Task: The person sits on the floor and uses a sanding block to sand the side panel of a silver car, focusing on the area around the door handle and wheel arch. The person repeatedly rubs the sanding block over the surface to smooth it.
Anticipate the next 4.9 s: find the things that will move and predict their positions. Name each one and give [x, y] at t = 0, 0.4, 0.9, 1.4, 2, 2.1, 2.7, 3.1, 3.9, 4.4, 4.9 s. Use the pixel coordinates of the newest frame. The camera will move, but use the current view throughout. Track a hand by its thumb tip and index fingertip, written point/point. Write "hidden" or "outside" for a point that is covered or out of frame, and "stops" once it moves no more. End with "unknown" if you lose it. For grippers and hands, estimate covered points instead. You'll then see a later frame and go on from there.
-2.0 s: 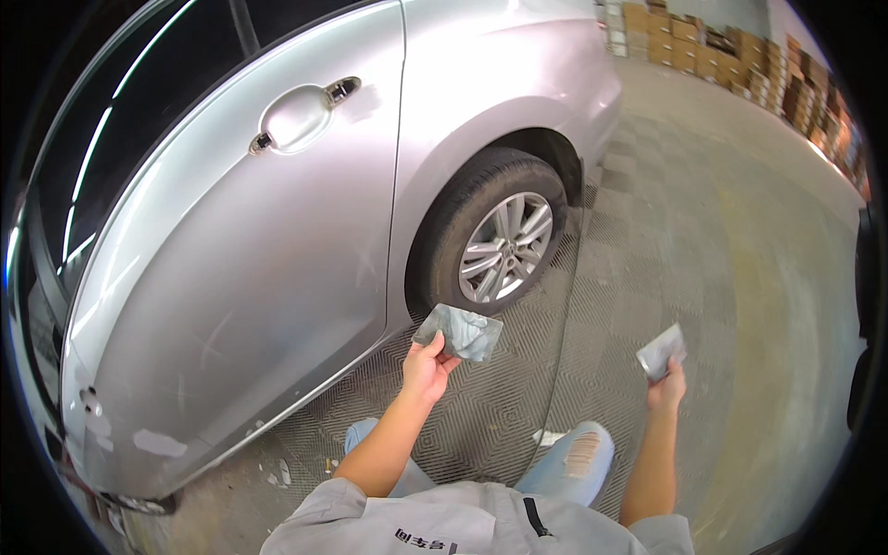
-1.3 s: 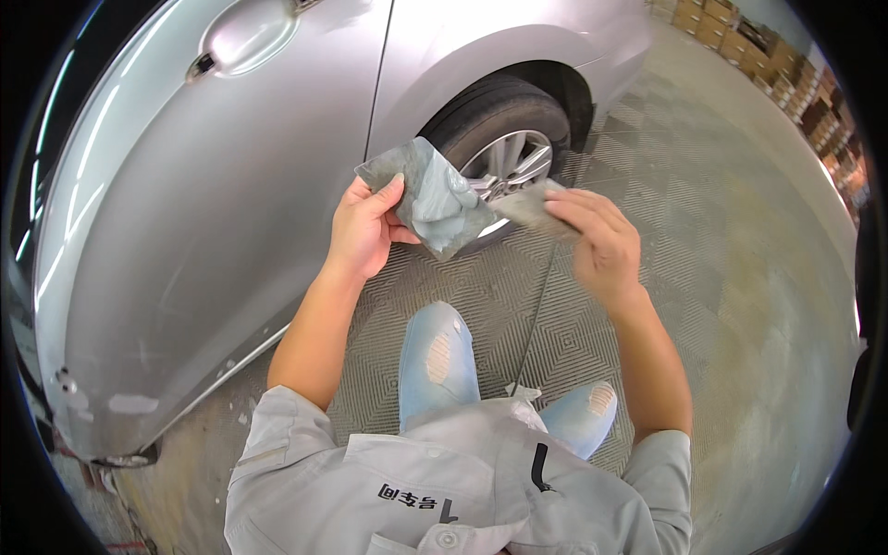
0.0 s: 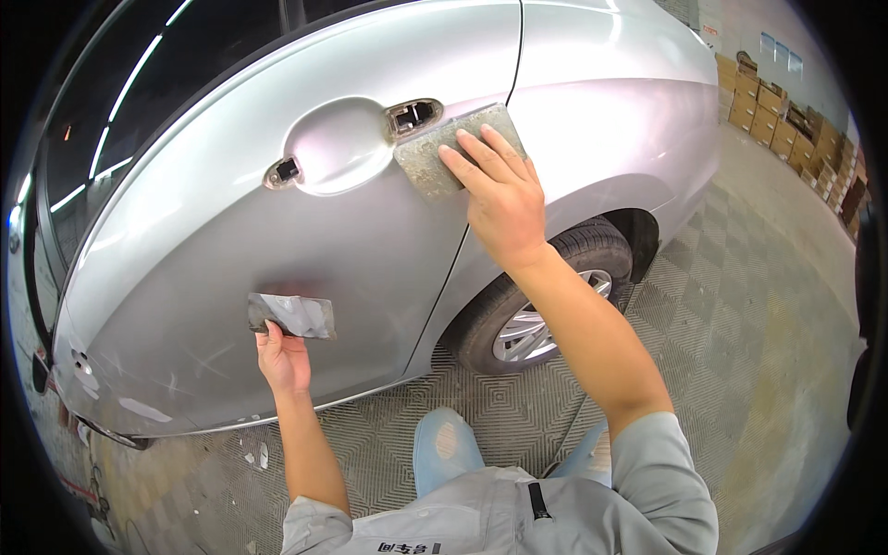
metal plate with gray putty: [293, 316] [296, 314] [297, 315] [301, 311] [406, 271] [397, 268] [335, 277] [336, 279] [434, 286] [417, 276] [536, 304]
metal putty spreader: [458, 151] [461, 171] [475, 180] [477, 194] [503, 268] [503, 256] [463, 145] [464, 153] [537, 216] [576, 155] [595, 340]
left hand: [268, 323]/[266, 302] [273, 321]/[270, 300] [273, 322]/[273, 304] [275, 318]/[276, 302] [375, 271]/[378, 256] [364, 270]/[367, 256] [305, 284]/[309, 275] [306, 286]/[310, 276] [402, 281]/[405, 266] [385, 272]/[388, 257] [513, 293]/[519, 285]
right hand: [479, 174]/[451, 152] [479, 190]/[452, 167] [495, 199]/[466, 173] [497, 218]/[470, 192] [534, 270]/[517, 258] [540, 260]/[522, 246] [483, 171]/[450, 144] [484, 179]/[456, 153] [545, 229]/[530, 213] [591, 169]/[580, 157] [617, 349]/[620, 351]

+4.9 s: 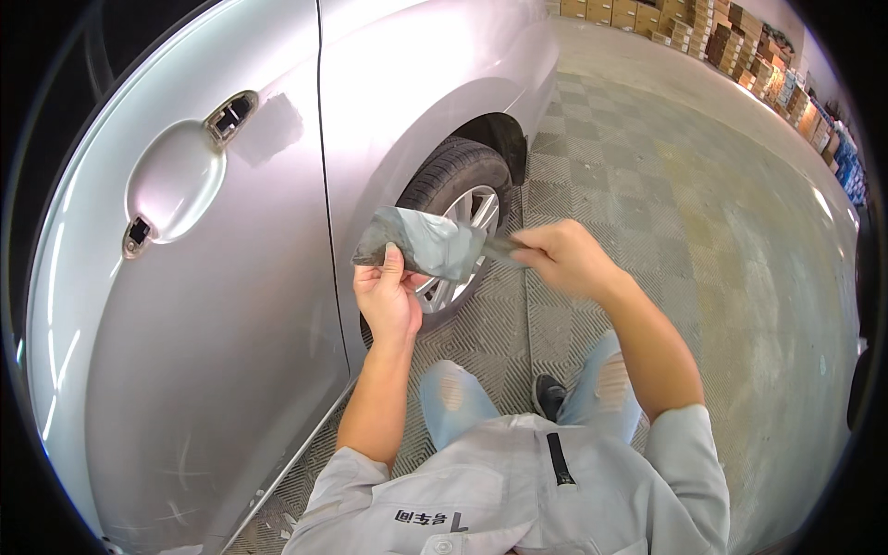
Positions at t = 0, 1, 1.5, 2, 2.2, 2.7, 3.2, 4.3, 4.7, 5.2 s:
metal plate with gray putty: [420, 244] [517, 250] [536, 162] [570, 83] [554, 66] [487, 26] [482, 49] [475, 50] [476, 49] [497, 42]
metal putty spreader: [497, 250] [624, 194] [644, 156] [617, 80] [594, 77] [549, 38] outside outside outside outside
left hand: [393, 245]/[395, 235] [505, 253]/[499, 250] [525, 162]/[517, 157] [562, 68]/[562, 70] [550, 56]/[552, 57] [484, 23]/[474, 18] [470, 42]/[461, 36] [465, 43]/[453, 36] [465, 42]/[454, 35] [486, 37]/[481, 34]
right hand: [523, 248]/[526, 248] [634, 190]/[626, 188] [657, 157]/[650, 153] [633, 87]/[622, 77] [612, 89]/[599, 79] [566, 35]/[556, 33] outside outside outside outside

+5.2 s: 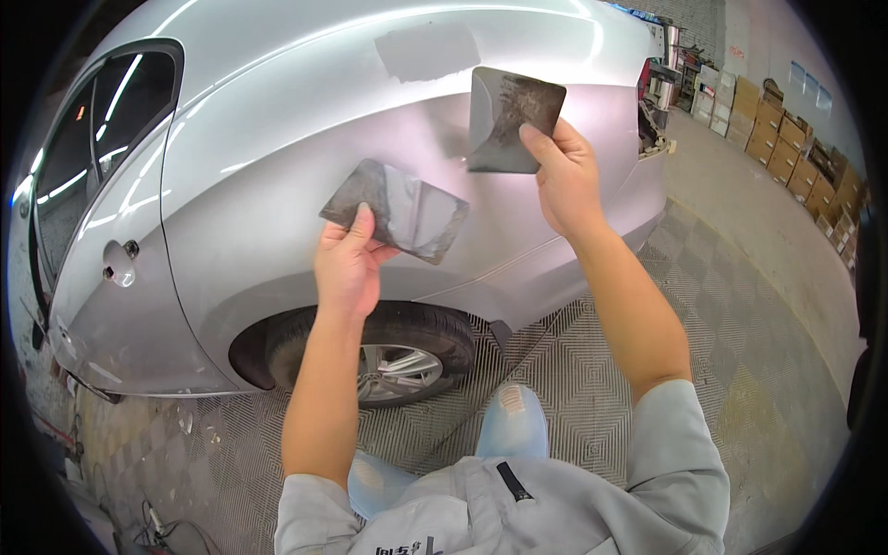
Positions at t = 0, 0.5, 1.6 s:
metal plate with gray putty: [395, 211] [331, 204] [338, 210]
metal putty spreader: [513, 122] [470, 88] [447, 93]
left hand: [361, 207]/[372, 195] [299, 208]/[304, 190] [309, 215]/[314, 198]
right hand: [522, 129]/[508, 119] [514, 99]/[493, 90] [496, 88]/[463, 85]

